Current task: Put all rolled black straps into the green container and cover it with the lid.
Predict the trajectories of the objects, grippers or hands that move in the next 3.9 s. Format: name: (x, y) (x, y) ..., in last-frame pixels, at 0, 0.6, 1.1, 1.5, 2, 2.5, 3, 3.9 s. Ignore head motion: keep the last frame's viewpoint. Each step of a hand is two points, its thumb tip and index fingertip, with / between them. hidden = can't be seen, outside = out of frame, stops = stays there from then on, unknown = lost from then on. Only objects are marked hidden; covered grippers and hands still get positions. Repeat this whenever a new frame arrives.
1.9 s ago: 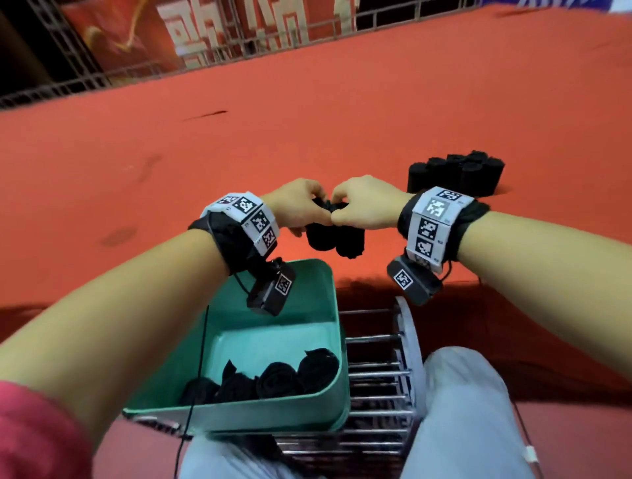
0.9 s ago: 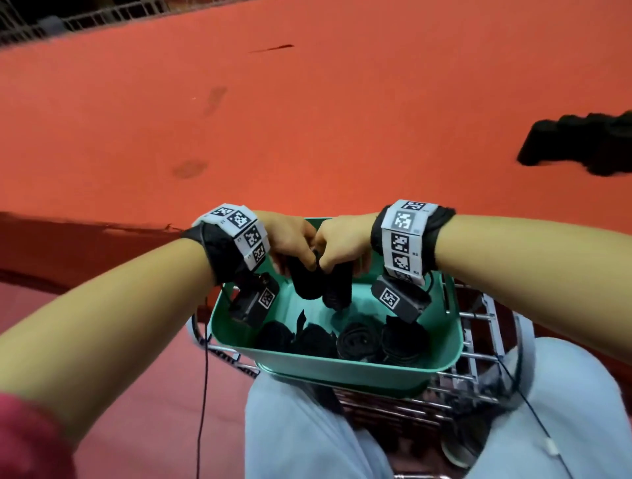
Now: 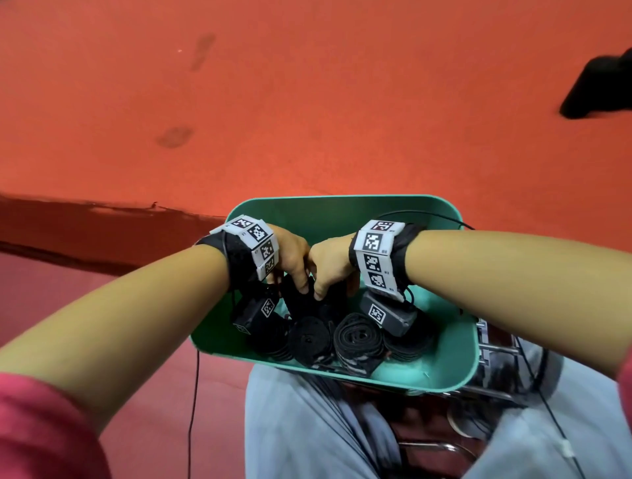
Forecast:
rolled black strap: (297, 296) (297, 283) (291, 300) (290, 305) (292, 300) stops
rolled black strap: (331, 299) (334, 300) (320, 300) stops
rolled black strap: (589, 87) (589, 87) (589, 87) (589, 87) (589, 87) (589, 87) (589, 87) (558, 95)
rolled black strap: outside outside outside outside outside outside (631, 76) (622, 75)
left hand: (300, 293)/(306, 288) (299, 277)/(302, 267) (293, 302)/(298, 289) (299, 299)/(300, 294) (295, 284)/(300, 285) (349, 198)/(354, 203) (531, 117)/(536, 113) (589, 92)/(590, 43)
right hand: (318, 294)/(320, 282) (317, 291)/(325, 274) (321, 296)/(320, 288) (321, 297)/(322, 289) (315, 288)/(316, 283) (367, 193)/(363, 192) (624, 89)/(613, 76) (630, 81)/(629, 42)

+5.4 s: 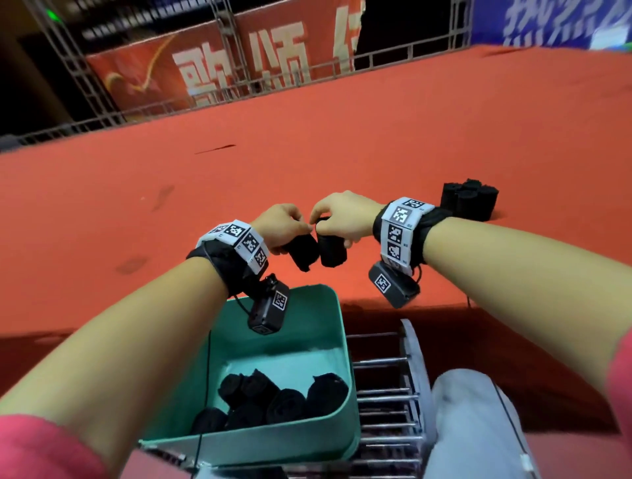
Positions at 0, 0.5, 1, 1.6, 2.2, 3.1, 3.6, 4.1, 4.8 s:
rolled black strap: (303, 250) (234, 307) (216, 348) (220, 367) (222, 368) (221, 371) stops
rolled black strap: (332, 245) (260, 307) (243, 342) (246, 360) (244, 360) (243, 360) (241, 369) stops
left hand: (310, 227)/(301, 227) (232, 288)/(235, 284) (208, 345)/(221, 333) (213, 358)/(223, 351) (217, 363)/(225, 361) (231, 362)/(233, 360) (225, 328)/(227, 332) (294, 247)/(300, 253) (420, 219)/(420, 212)
right hand: (321, 226)/(312, 227) (245, 291)/(239, 289) (236, 334)/(226, 329) (247, 352)/(237, 349) (252, 362)/(245, 359) (246, 360)/(243, 357) (239, 331)/(234, 328) (327, 248)/(315, 248) (468, 209)/(459, 199)

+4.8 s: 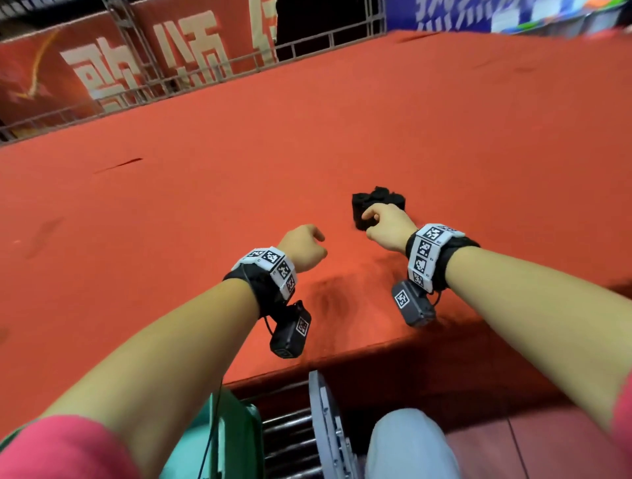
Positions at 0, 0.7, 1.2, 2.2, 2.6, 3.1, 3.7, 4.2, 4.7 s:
rolled black strap: (363, 215) (370, 215) (365, 221) (259, 266) (119, 379) outside outside outside outside
rolled black strap: (395, 202) (387, 211) (383, 222) (289, 264) (174, 360) (119, 465) outside outside outside
left hand: (320, 250)/(323, 240) (374, 233)/(361, 214) (366, 237)/(351, 214) (274, 261)/(256, 246) (142, 356)/(138, 325) (70, 474)/(87, 427) (113, 476)/(128, 454) outside/(144, 456) outside/(162, 456)
right hand: (372, 231)/(363, 219) (390, 221)/(390, 200) (382, 230)/(380, 212) (278, 266)/(279, 252) (150, 363)/(168, 339) (108, 460)/(117, 437) (146, 478)/(155, 455) (155, 478)/(168, 459) outside/(173, 470)

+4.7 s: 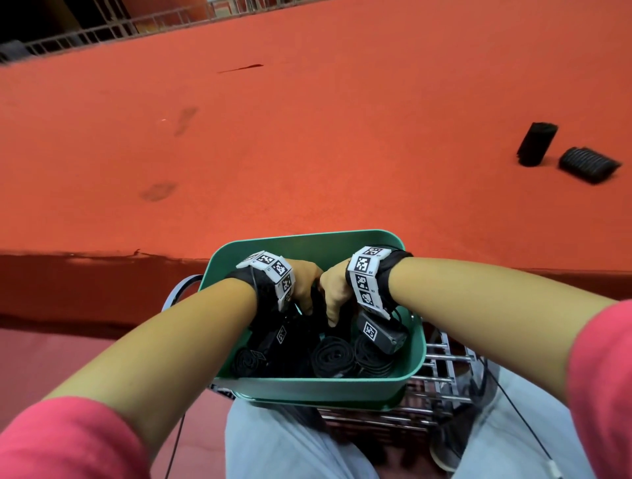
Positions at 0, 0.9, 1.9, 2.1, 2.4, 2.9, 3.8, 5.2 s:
rolled black strap: (536, 144) (536, 144) (536, 144) (536, 144) (536, 144) (536, 144) (536, 144) (503, 122)
rolled black strap: (589, 165) (589, 165) (589, 165) (589, 165) (574, 161) (570, 168) (533, 154) (514, 144)
left hand: (308, 312)/(320, 299) (311, 293)/(317, 283) (463, 175)/(462, 160) (490, 171)/(489, 153) (512, 163)/(509, 141) (522, 165)/(516, 139) (513, 164)/(498, 142) (489, 146)/(475, 132)
right hand: (329, 327)/(333, 311) (326, 296)/(335, 288) (534, 154)/(525, 143) (559, 155)/(554, 145) (570, 150)/(574, 137) (571, 160)/(588, 146) (532, 155)/(534, 138) (513, 148)/(509, 138)

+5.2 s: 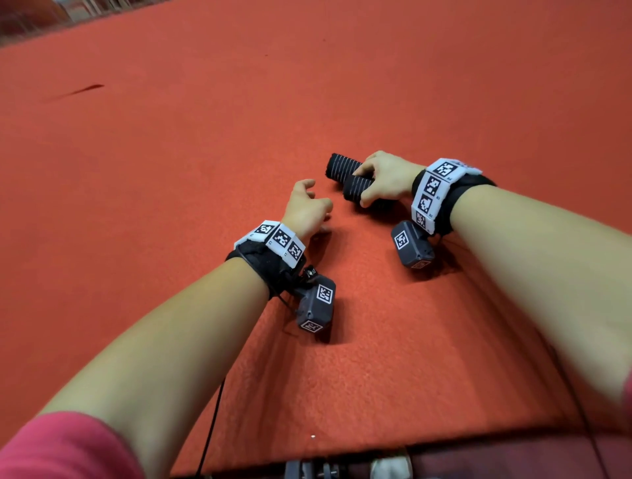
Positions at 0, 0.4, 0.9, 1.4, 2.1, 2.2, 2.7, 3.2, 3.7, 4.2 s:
rolled black strap: (344, 169) (286, 216) outside outside outside outside outside outside outside outside
rolled black strap: (366, 193) (324, 260) outside hidden outside outside outside outside outside outside
left hand: (330, 207)/(314, 183) (299, 209)/(276, 187) (73, 307)/(52, 298) outside outside outside outside outside outside outside
right hand: (360, 205)/(354, 190) (329, 258)/(318, 238) (105, 428)/(99, 364) outside outside outside outside outside outside outside

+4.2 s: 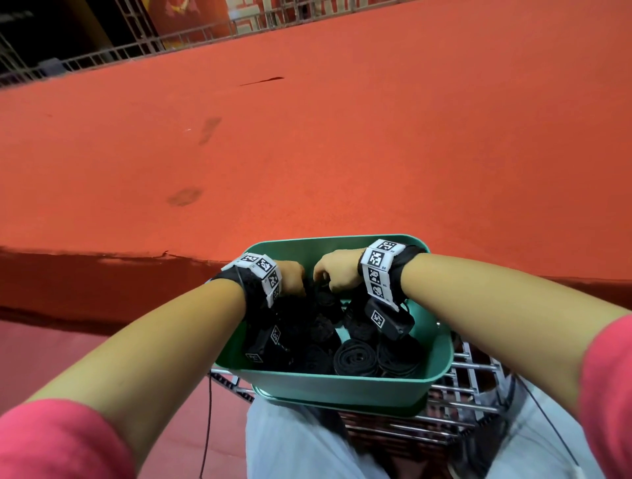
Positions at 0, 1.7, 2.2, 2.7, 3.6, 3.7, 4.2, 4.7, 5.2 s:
green plastic container: (334, 324) hidden (339, 309) (338, 288) (306, 280) (303, 278) (299, 285) (319, 306) (338, 317)
green plastic lid: (340, 410) (339, 404) (354, 398) (370, 392) (438, 349) (438, 350) (438, 345) (437, 343) (444, 347)
right hand: (334, 286)/(320, 285) (425, 346)/(423, 342) unknown

